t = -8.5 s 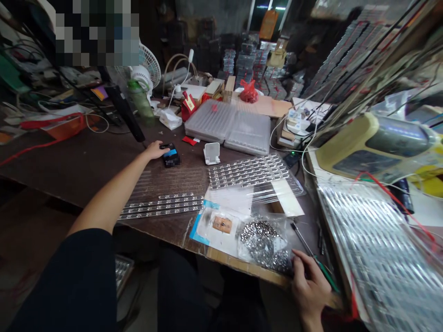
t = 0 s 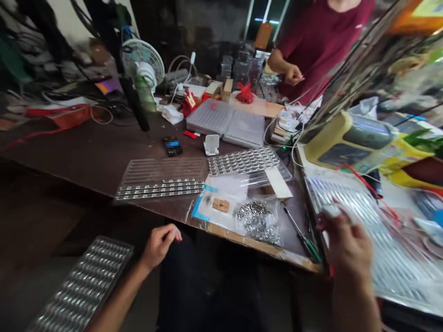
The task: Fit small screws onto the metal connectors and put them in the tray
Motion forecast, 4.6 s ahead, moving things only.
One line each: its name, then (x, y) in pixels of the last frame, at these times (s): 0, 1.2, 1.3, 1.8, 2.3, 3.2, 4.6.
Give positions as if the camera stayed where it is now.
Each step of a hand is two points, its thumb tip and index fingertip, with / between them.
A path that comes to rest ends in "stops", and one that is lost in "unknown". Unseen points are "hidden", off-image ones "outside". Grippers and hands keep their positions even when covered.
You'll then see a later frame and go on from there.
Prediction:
black smartphone: (172, 146) (191, 151) (198, 187) (228, 289) (228, 273) (223, 256) (220, 253)
white ear-hook earphone: (336, 211) (319, 236) (316, 244) (265, 250) (246, 249) (269, 257) (265, 256)
left hand: (176, 226)/(177, 239) (200, 144)/(189, 136) (208, 178)/(202, 165) (240, 278)/(229, 236) (217, 257)/(218, 228) (217, 239)/(221, 233) (220, 243)/(220, 231)
right hand: (325, 215)/(322, 208) (318, 238)/(304, 227) (313, 245)/(298, 230) (266, 255)/(259, 230) (245, 252)/(240, 233) (272, 256)/(262, 248) (272, 262)/(259, 249)

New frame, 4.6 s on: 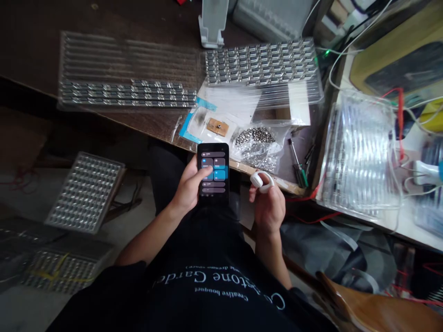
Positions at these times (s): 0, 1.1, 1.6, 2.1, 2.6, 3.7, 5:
black smartphone: (213, 173) (212, 174) (202, 164) (196, 146) (198, 142) (195, 138) (195, 138)
white ear-hook earphone: (262, 179) (228, 198) (239, 192) (234, 188) (236, 179) (217, 168) (212, 183)
left hand: (214, 164)/(214, 152) (207, 164)/(211, 153) (196, 156)/(199, 144) (186, 138)/(190, 123) (187, 138)/(181, 115) (163, 137)/(162, 120) (207, 181)/(206, 174)
right hand: (269, 184)/(257, 172) (235, 200)/(216, 190) (248, 196)/(230, 189) (239, 190)/(225, 185) (239, 185)/(228, 176) (225, 167)/(215, 168) (227, 175)/(214, 169)

